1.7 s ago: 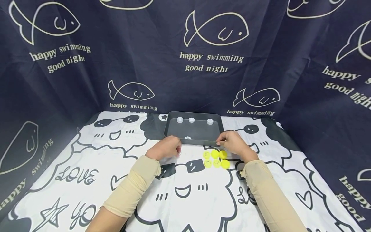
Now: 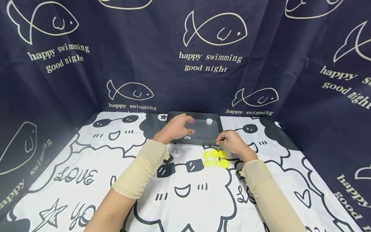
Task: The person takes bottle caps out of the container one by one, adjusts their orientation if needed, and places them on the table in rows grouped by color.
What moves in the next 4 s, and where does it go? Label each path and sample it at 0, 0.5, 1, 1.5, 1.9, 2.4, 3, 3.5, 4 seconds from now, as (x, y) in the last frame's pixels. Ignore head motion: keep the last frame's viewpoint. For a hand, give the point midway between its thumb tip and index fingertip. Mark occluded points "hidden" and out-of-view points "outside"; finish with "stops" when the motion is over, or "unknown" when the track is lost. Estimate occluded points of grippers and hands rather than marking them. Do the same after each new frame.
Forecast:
white bottle cap with green mark: (187, 138) (187, 138) (188, 137) (187, 136) (187, 136) (186, 132) (181, 127) (173, 133) (169, 146)
left hand: (197, 128) (195, 135) (190, 136) (190, 136) (190, 137) (190, 132) (185, 127) (177, 135) (172, 148)

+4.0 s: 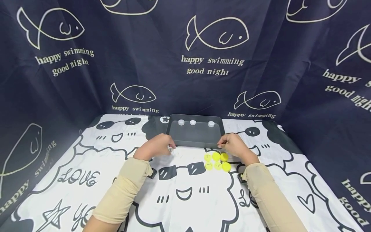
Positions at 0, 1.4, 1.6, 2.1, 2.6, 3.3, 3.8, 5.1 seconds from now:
left hand: (174, 150) (174, 156) (175, 156) (175, 156) (175, 156) (176, 145) (182, 131) (185, 122)

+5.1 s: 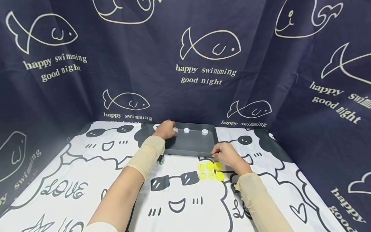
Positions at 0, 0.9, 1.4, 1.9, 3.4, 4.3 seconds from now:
white bottle cap: (176, 130) (176, 132) (176, 132) (177, 131) (164, 157) (160, 174)
left hand: (178, 129) (178, 134) (177, 134) (181, 130) (168, 161) (160, 178)

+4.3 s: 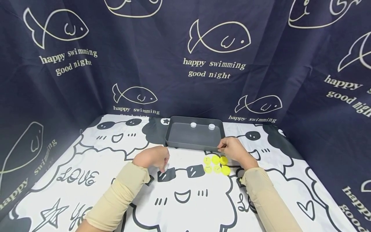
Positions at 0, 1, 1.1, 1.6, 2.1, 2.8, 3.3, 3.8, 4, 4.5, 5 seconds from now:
left hand: (166, 171) (168, 170) (169, 170) (169, 170) (169, 169) (177, 148) (176, 141) (173, 144) stops
right hand: (223, 150) (222, 150) (223, 150) (222, 150) (223, 150) (223, 151) (223, 151) (222, 151) (222, 150) (221, 149) (219, 132)

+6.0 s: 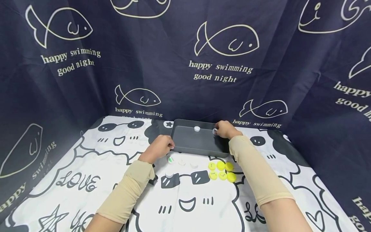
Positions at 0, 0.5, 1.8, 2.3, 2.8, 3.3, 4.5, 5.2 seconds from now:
white bottle cap: (215, 131) (216, 133) (216, 133) (211, 130) (195, 145) (182, 169) (179, 175) (179, 175)
right hand: (218, 131) (220, 132) (220, 133) (214, 130) (198, 146) (184, 171) (181, 177) (181, 176)

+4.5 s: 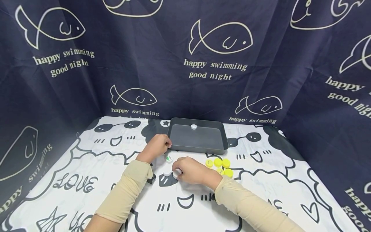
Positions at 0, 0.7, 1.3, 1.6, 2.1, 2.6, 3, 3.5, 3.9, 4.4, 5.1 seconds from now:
right hand: (179, 175) (178, 175) (180, 158) (186, 146) (194, 123) (199, 123) (200, 126) (197, 129) (198, 131) (199, 130) (195, 127)

